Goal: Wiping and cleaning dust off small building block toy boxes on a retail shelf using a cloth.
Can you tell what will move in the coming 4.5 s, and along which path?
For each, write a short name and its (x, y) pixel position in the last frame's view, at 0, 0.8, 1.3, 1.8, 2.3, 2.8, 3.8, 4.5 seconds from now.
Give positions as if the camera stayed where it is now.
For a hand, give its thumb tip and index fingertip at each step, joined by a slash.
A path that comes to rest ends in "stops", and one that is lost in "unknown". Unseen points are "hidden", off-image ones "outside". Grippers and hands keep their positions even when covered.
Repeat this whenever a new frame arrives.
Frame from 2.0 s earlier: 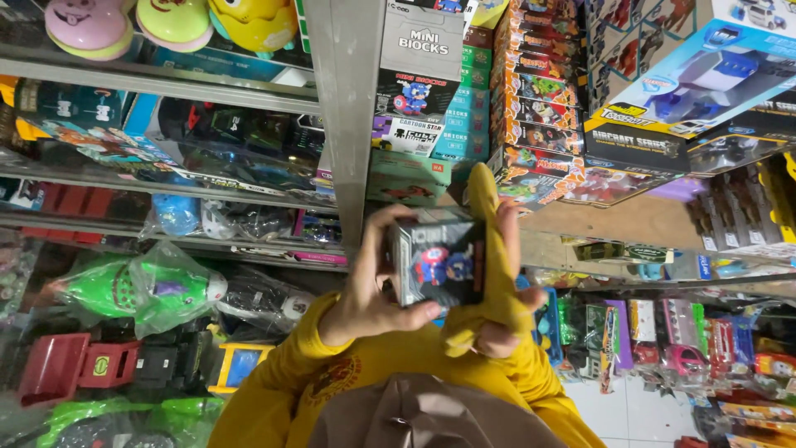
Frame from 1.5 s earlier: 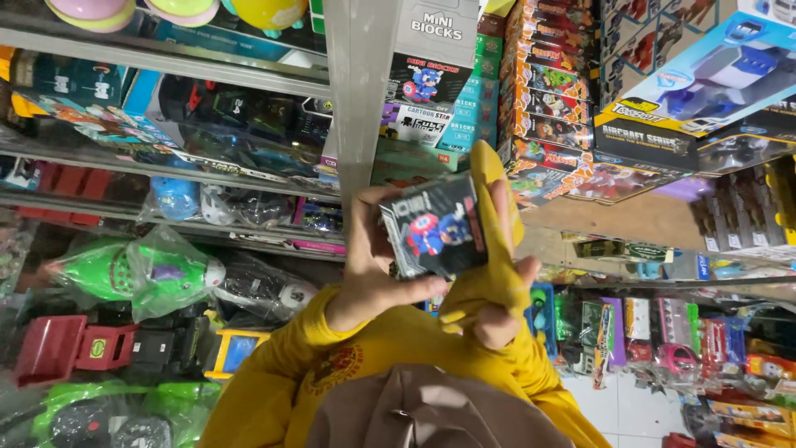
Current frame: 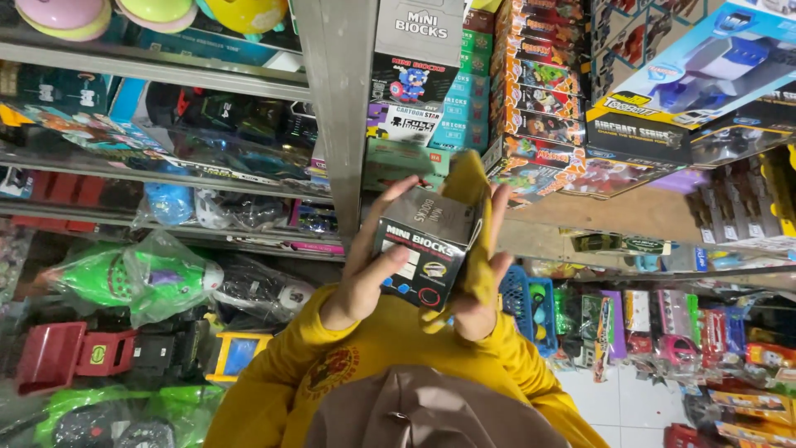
grey and black Mini Blocks box: (423, 246) (427, 257) (416, 238) (439, 268) (442, 270) (435, 253) (432, 237) (435, 238)
yellow cloth: (473, 236) (486, 248) (456, 273) (497, 237) (496, 256) (478, 281) (510, 247) (484, 220)
left hand: (411, 259)/(415, 188) (405, 261)/(411, 205) (406, 255)/(406, 206) (416, 276)/(420, 218) (419, 279)/(421, 221) (421, 270)/(420, 212) (427, 282)/(403, 174) (399, 248)/(428, 199)
right hand: (531, 301)/(557, 207) (492, 292)/(489, 200) (513, 306)/(512, 215) (532, 283)/(517, 199) (499, 340)/(519, 275) (504, 332)/(516, 272) (535, 258)/(521, 208) (500, 311)/(508, 227)

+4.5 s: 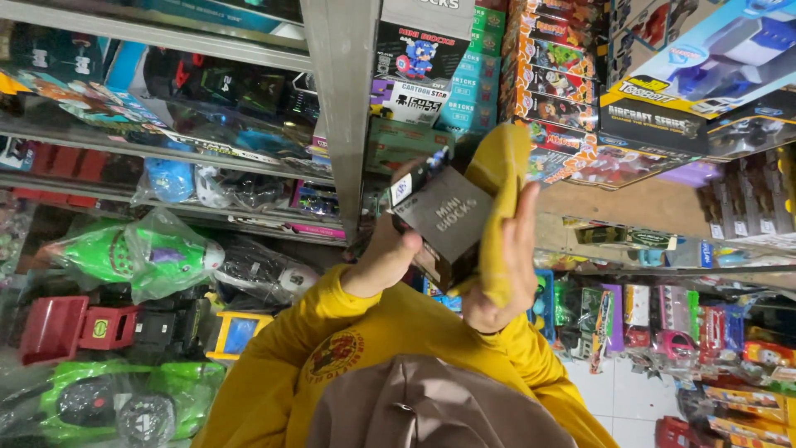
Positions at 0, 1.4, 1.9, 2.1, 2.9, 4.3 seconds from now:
grey and black Mini Blocks box: (445, 221) (422, 218) (428, 236) (433, 243) (463, 217) (458, 250)
yellow cloth: (500, 205) (469, 240) (495, 217) (499, 227) (542, 231) (527, 253)
left hand: (408, 230)/(439, 181) (406, 204)/(435, 185) (409, 221)/(431, 175) (406, 227)/(426, 195) (398, 177)/(447, 156) (413, 213)/(463, 214)
right hand: (512, 300)/(525, 214) (449, 343)/(416, 291) (473, 326)/(451, 269) (469, 335)/(444, 284) (448, 300)/(467, 276) (577, 322)/(607, 251)

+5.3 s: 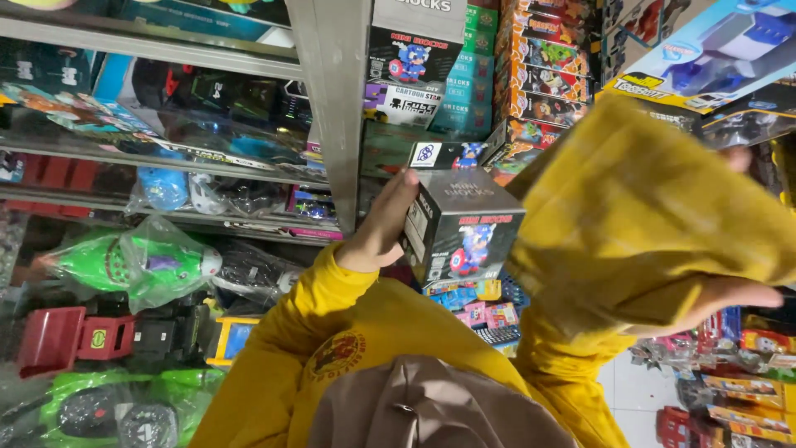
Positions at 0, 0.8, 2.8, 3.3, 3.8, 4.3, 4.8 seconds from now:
grey and black Mini Blocks box: (460, 224) (437, 235) outside outside hidden hidden hidden
yellow cloth: (634, 224) (581, 76) (555, 96) (555, 96) (555, 96) (555, 96) hidden
left hand: (410, 173)/(448, 161) (396, 164)/(466, 170) (209, 166)/(267, 99) (232, 177)/(289, 113) (445, 169)/(457, 61) (475, 288)/(480, 272) (405, 314)/(403, 313)
right hand: (743, 280)/(786, 206) (514, 129)/(546, 64) outside unknown

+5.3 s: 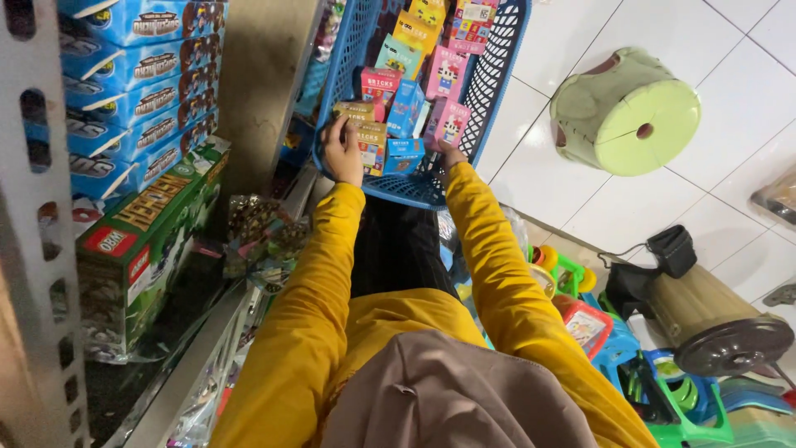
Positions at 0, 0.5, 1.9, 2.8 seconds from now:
small yellow bricks box: (428, 10) (428, 10) (428, 10) (403, 84)
left hand: (350, 124)/(345, 114) (345, 122)/(358, 118) (372, 127)/(365, 113) (375, 69)/(381, 69)
right hand: (440, 137)/(435, 141) (439, 148)/(461, 143) (439, 83)/(445, 81) (411, 93)/(414, 79)

